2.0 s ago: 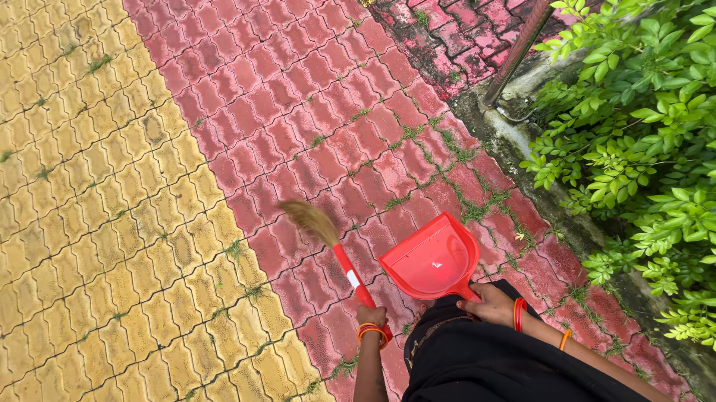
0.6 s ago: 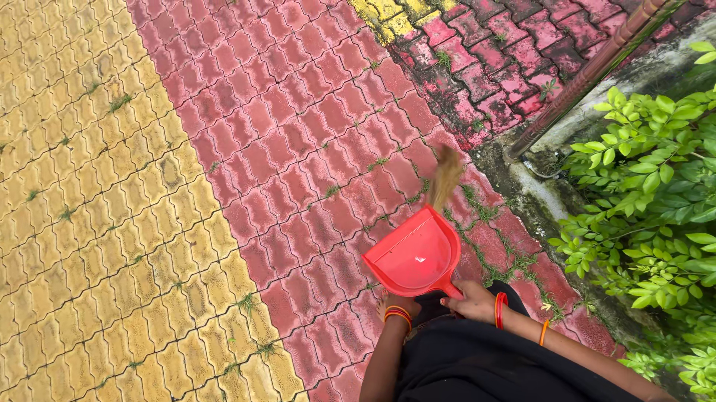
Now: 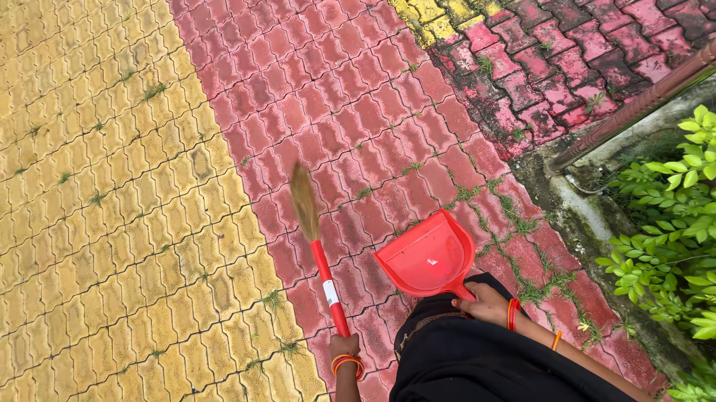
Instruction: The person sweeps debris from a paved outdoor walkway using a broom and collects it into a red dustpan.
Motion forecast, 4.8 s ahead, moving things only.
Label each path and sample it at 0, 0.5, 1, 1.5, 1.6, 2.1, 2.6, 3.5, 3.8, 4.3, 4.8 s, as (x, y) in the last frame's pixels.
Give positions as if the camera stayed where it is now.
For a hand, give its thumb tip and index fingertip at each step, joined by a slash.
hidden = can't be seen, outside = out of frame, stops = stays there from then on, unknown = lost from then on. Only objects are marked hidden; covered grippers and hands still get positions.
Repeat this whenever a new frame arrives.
grass broom with red handle: (317, 248) (379, 232) (349, 214) (346, 195) (378, 164) (423, 137) (275, 165) (298, 118) (261, 137) (383, 101) (280, 101)
red plastic dustpan: (430, 260) (407, 258) (391, 241) (404, 185) (408, 178) (403, 168) (390, 134) (368, 127) (367, 131) (342, 112) (355, 67)
left hand: (354, 335)/(351, 341) (391, 312)/(384, 310) (367, 305)/(358, 307) (386, 242)/(378, 243) (411, 229)/(399, 224) (390, 238)/(380, 236) (319, 201)/(316, 208) (307, 190)/(302, 194) (302, 170)/(300, 176) (357, 178)/(345, 175) (318, 146)/(315, 155)
right hand: (452, 303)/(458, 303) (429, 297)/(437, 298) (416, 272)/(424, 274) (434, 212)/(441, 214) (439, 204)/(442, 207) (433, 191)/(437, 193) (412, 162)/(419, 168) (379, 156)/(387, 161) (380, 158)/(387, 163) (363, 135)/(371, 140) (379, 85)/(385, 90)

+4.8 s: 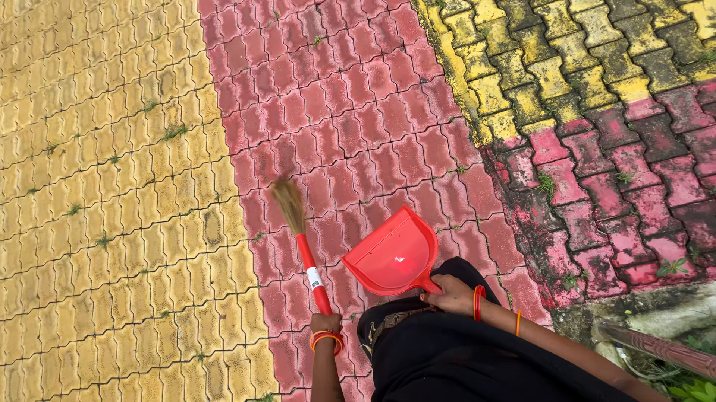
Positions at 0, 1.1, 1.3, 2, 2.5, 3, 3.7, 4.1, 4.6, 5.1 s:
grass broom with red handle: (303, 245) (310, 200) (253, 209) (383, 177) (261, 183) (349, 135) (329, 141) (296, 137) (335, 143) (237, 118)
red plastic dustpan: (396, 257) (375, 215) (372, 210) (341, 204) (333, 189) (357, 157) (370, 137) (374, 96) (345, 87) (353, 96)
left hand: (338, 314)/(332, 319) (309, 285)/(300, 286) (284, 271)/(279, 274) (338, 267)/(332, 257) (281, 251)/(277, 251) (353, 227)/(347, 223) (324, 217)/(315, 218) (312, 192)/(305, 194) (315, 189)/(309, 186) (259, 174)/(256, 177)
right hand: (421, 298)/(427, 297) (393, 249)/(402, 252) (386, 243)/(395, 248) (353, 237)/(363, 243) (350, 217)/(359, 221) (376, 185)/(383, 190) (390, 165)/(396, 169) (381, 136)/(384, 133) (349, 129)/(353, 131) (347, 133)/(353, 137)

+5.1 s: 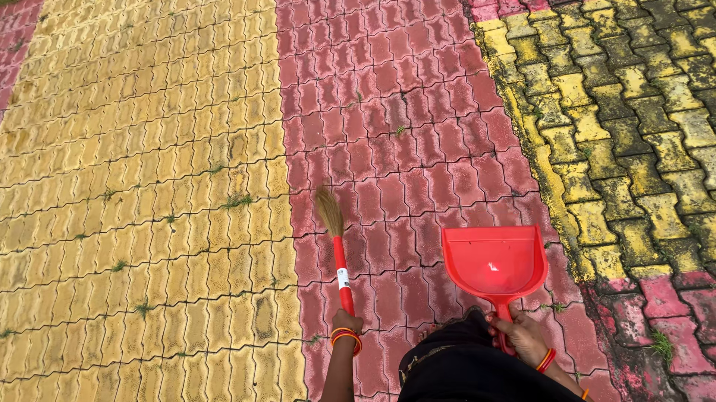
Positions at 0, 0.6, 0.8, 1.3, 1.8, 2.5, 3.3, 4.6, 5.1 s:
grass broom with red handle: (338, 246) (460, 301) (438, 282) (389, 230) (543, 215) (404, 208) (395, 186) (363, 165) (422, 137)
red plastic dustpan: (493, 265) (488, 269) (478, 254) (502, 228) (509, 219) (501, 202) (457, 195) (423, 174) (448, 146)
left hand: (358, 320)/(351, 318) (446, 351)/(430, 335) (420, 341)/(406, 329) (411, 293)/(405, 293) (484, 309)/(468, 299) (422, 269)/(415, 271) (379, 260)/(370, 258) (360, 238)/(351, 239) (420, 218)/(414, 216)
right hand: (489, 315)/(487, 312) (485, 311)/(483, 302) (485, 299)/(481, 284) (513, 274)/(511, 260) (529, 263)/(518, 253) (510, 240)/(512, 247) (466, 228)/(464, 234) (433, 205)/(434, 211) (461, 176)/(457, 182)

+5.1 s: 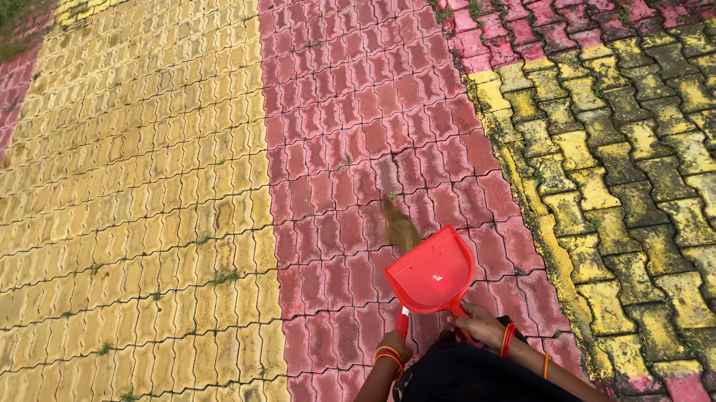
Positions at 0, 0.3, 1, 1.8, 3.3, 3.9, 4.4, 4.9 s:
grass broom with red handle: (408, 246) (482, 267) (388, 241) (351, 204) (337, 153) (472, 119) (340, 122) (377, 124)
red plastic dustpan: (434, 275) (441, 267) (459, 243) (431, 217) (443, 146) (435, 124) (433, 121) (418, 117)
left hand: (408, 348)/(402, 341) (447, 343)/(432, 332) (403, 308)/(394, 304) (347, 278)/(338, 273) (359, 205)/(351, 209) (417, 197)/(411, 179) (340, 178)/(331, 177) (372, 174)/(366, 171)
right hand: (450, 318)/(446, 318) (461, 308)/(457, 308) (478, 279)/(475, 281) (442, 248)/(443, 257) (458, 172)/(460, 182) (445, 147)/(444, 157) (436, 142)/(437, 153) (417, 138)/(419, 148)

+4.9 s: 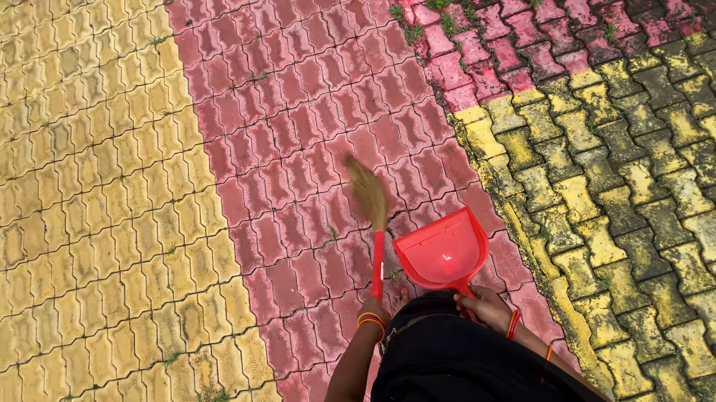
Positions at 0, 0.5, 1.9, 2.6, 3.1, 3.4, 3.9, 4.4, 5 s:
grass broom with red handle: (379, 236) (392, 222) (361, 144) (344, 125) (344, 107) (283, 117) (395, 51) (348, 75) (308, 75)
red plastic dustpan: (444, 254) (416, 247) (418, 145) (381, 128) (365, 98) (376, 78) (398, 64) (392, 59) (375, 38)
left hand: (388, 312)/(378, 302) (365, 313)/(356, 304) (357, 224)/(346, 225) (348, 180)/(340, 182) (329, 186)/(321, 187) (320, 161)/(314, 169) (395, 142)/(383, 140) (356, 147)/(345, 153) (329, 114)/(321, 118)
right hand: (452, 292)/(453, 297) (425, 287)/(426, 290) (429, 177)/(428, 182) (386, 159)/(389, 166) (377, 128)/(379, 135) (391, 110)/(388, 113) (411, 95)/(410, 100) (408, 87)/(407, 92) (381, 63)/(383, 73)

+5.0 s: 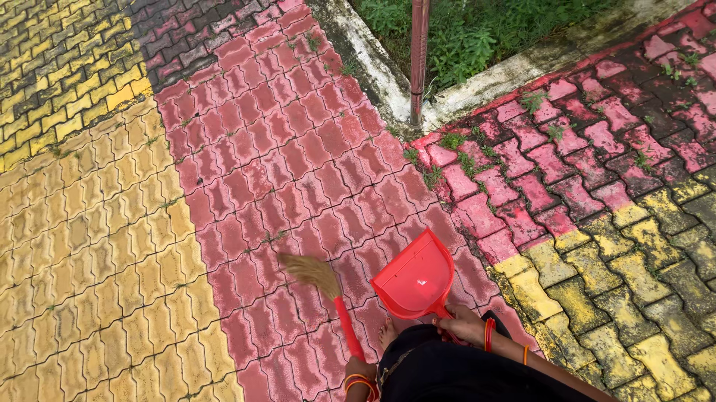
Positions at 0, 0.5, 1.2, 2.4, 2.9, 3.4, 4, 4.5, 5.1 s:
grass broom with red handle: (340, 305) (372, 229) (297, 261) (297, 213) (331, 154) (203, 214) (328, 133) (229, 156) (307, 88)
red plastic dustpan: (418, 279) (372, 269) (353, 247) (362, 178) (328, 176) (312, 169) (300, 153) (312, 113) (304, 93)
left hand: (372, 362)/(362, 362) (334, 346)/(325, 337) (329, 315)/(327, 320) (328, 258)/(323, 261) (314, 253)/(307, 251) (240, 246)/(239, 252) (318, 211)/(308, 211) (269, 190)/(265, 199) (297, 168)/(294, 167)
right hand: (433, 320)/(433, 322) (385, 308)/(389, 312) (369, 279)/(374, 283) (379, 201)/(380, 208) (345, 198)/(347, 203) (322, 191)/(326, 198) (312, 174)/(316, 180) (329, 130)/(331, 137) (316, 110)/(318, 116)

